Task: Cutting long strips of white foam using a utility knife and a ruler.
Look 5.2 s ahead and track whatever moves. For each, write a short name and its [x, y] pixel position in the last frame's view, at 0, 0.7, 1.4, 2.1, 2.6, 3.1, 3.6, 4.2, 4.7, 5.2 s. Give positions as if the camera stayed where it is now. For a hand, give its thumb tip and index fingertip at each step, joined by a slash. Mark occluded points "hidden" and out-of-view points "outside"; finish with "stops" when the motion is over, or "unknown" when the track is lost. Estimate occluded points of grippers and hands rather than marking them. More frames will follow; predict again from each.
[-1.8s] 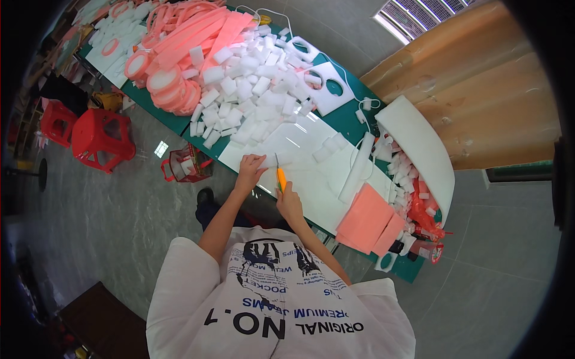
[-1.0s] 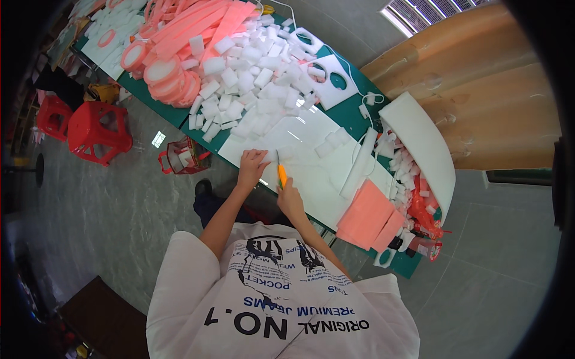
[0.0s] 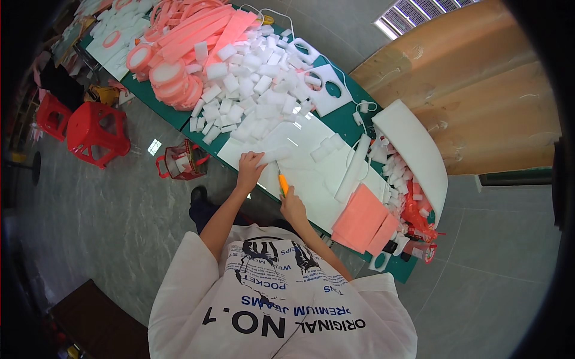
orange utility knife: [283, 183] [275, 178] [266, 176] [268, 176] [267, 176] [267, 176] [266, 173] [270, 182] stops
short white foam strip: [269, 157] [256, 158] [255, 160] [253, 161] [254, 161] [254, 161] [252, 160] [252, 159] [250, 158] [244, 154]
left hand: [266, 166]/[264, 155] [256, 167]/[252, 153] unknown
right hand: [281, 197]/[290, 191] [272, 189]/[281, 186] [264, 189]/[273, 187] [266, 188]/[274, 187] [266, 189]/[274, 186] [266, 191]/[274, 188] [266, 189]/[275, 181] [269, 196]/[276, 189] stops

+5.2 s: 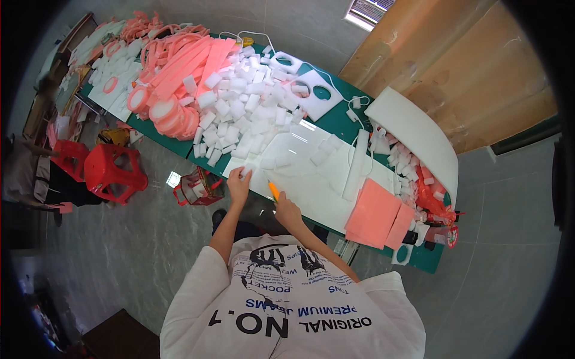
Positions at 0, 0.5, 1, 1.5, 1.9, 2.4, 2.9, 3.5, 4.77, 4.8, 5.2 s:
orange utility knife: [274, 190] [312, 190] [316, 182] [316, 182] [316, 182] [316, 182] [316, 182] [316, 182] [321, 176] [323, 177] [329, 172]
short white foam strip: [247, 171] [271, 161] hidden hidden hidden hidden hidden hidden hidden hidden hidden
long white foam strip: [357, 165] [357, 165] [357, 165] [357, 165] [357, 165] [357, 165] [357, 165] [357, 165] [260, 163] [261, 163] [291, 177]
small white foam blocks: [325, 150] [325, 150] [325, 150] [325, 150] [325, 150] [331, 143] [274, 99] hidden hidden hidden hidden
white foam offcuts: [275, 162] [284, 163] [288, 156] [282, 151] hidden hidden hidden hidden hidden hidden hidden
left hand: [251, 174]/[244, 169] [273, 170]/[279, 160] [287, 161]/[289, 150] [278, 167]/[285, 151] [235, 99]/[229, 81] [229, 156]/[229, 151] [228, 190]/[230, 187] [271, 206]/[274, 204] [258, 172]/[255, 163] [260, 173]/[257, 164] [290, 180]/[286, 177]
right hand: [274, 205]/[282, 199] [316, 201]/[320, 191] [319, 178]/[319, 164] [320, 154]/[319, 139] [323, 153]/[327, 140] [328, 152]/[333, 141] [268, 108]/[274, 95] [327, 162]/[346, 154] [323, 192]/[327, 185] [323, 192]/[328, 186] [323, 186]/[329, 178]

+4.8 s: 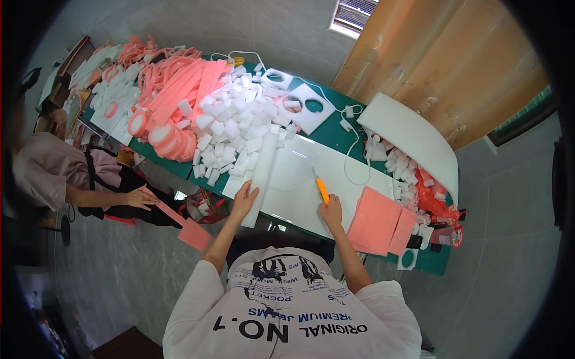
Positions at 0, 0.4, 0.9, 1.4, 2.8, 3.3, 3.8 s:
orange utility knife: [322, 188] [325, 184] [302, 180] [304, 179] [306, 195] [303, 190] [306, 195]
long white foam strip: [260, 180] [291, 191] [299, 199] [300, 201] [268, 188] stops
left hand: [258, 189]/[255, 180] [288, 194]/[285, 191] [293, 201]/[293, 206] [293, 202]/[294, 206] [295, 189]/[294, 174] stops
right hand: [323, 204]/[327, 197] [321, 197]/[327, 190] [299, 195]/[309, 184] [298, 194]/[310, 184] [304, 208]/[312, 201] stops

